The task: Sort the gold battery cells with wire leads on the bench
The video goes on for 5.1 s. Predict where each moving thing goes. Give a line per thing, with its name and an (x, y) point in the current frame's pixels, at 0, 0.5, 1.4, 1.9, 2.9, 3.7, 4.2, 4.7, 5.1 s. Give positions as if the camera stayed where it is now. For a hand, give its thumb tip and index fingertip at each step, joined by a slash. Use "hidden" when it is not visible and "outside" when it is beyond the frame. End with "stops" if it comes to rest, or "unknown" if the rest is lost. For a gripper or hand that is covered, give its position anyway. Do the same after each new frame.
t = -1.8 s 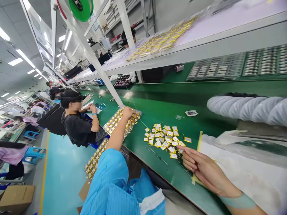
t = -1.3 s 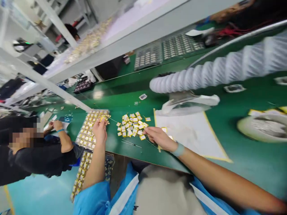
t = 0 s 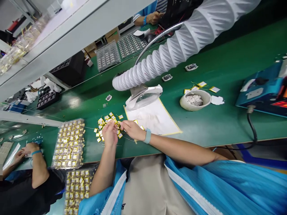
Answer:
small black module with silver frame: (109, 98) (109, 98) (111, 99) (121, 110) stops
gold battery cell with wire leads: hidden hidden hidden hidden (67, 133) (104, 126) (106, 119) (117, 123) (107, 120)
thin solder wire: (121, 124) (119, 126) (121, 128) (118, 132) (116, 136) (118, 129) (119, 129) (120, 125) (120, 128)
left hand: (113, 120)/(112, 120) (115, 122)/(115, 122) (114, 99)/(111, 96) (75, 126)/(73, 127) (67, 129)/(65, 131) (105, 127)/(104, 125) (105, 116)/(104, 117) (114, 119)/(114, 122) (107, 118)/(110, 121)
right hand: (119, 122)/(123, 130) (116, 126)/(120, 133) (119, 130)/(126, 132) (117, 129)/(123, 136) (117, 133)/(118, 136) (116, 128)/(118, 134) (117, 130)/(120, 136) (118, 123)/(120, 131) (116, 129)/(122, 135)

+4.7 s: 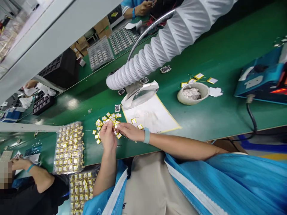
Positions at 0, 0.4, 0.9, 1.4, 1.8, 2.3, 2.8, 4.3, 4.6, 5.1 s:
small black module with silver frame: (121, 91) (121, 91) (117, 94) (109, 111) stops
gold battery cell with wire leads: (114, 124) (104, 122) hidden hidden hidden hidden hidden hidden hidden hidden
gold battery cell with wire leads: hidden hidden hidden hidden hidden hidden (60, 141) (106, 123) (111, 126) (108, 127)
left hand: (111, 121)/(112, 123) (104, 121)/(107, 122) (119, 96)/(118, 94) (109, 116)/(105, 115) (65, 132)/(63, 133) (68, 132)/(66, 133) (60, 136)/(61, 137) (106, 122)/(105, 121) (114, 127)/(108, 125) (105, 125)/(106, 124)
right hand: (115, 125)/(118, 133) (114, 131)/(120, 137) (117, 127)/(125, 131) (115, 131)/(121, 135) (115, 129)/(125, 133) (115, 128)/(125, 134) (115, 129)/(116, 131) (115, 125)/(120, 132) (115, 124)/(124, 130) (115, 128)/(119, 135)

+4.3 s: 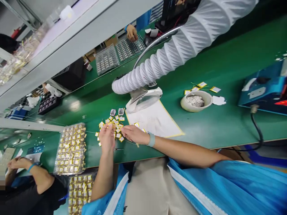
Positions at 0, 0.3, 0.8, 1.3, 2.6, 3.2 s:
gold battery cell with wire leads: (110, 125) (115, 128) (112, 129) hidden hidden hidden
left hand: (111, 124)/(109, 123) (118, 129)/(112, 127) (110, 127)/(110, 127) (74, 132)/(72, 133) unknown

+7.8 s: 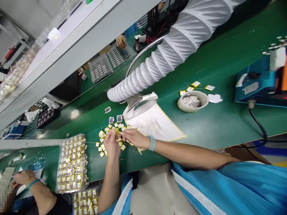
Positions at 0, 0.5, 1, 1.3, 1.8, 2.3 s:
gold battery cell with wire leads: (117, 133) (110, 132) (116, 132) (102, 133) hidden hidden
thin solder wire: (121, 133) (123, 134) (122, 136) (123, 139) (123, 138) (124, 137)
left hand: (113, 129)/(113, 130) (112, 131)/(110, 131) (114, 132)/(114, 132) (107, 132)/(109, 132) (104, 111)/(102, 111) (115, 107)/(114, 104)
right hand: (119, 132)/(124, 140) (120, 132)/(123, 141) (118, 136)/(122, 143) (119, 136)/(124, 144) (121, 138)/(125, 142) (125, 139)/(129, 140)

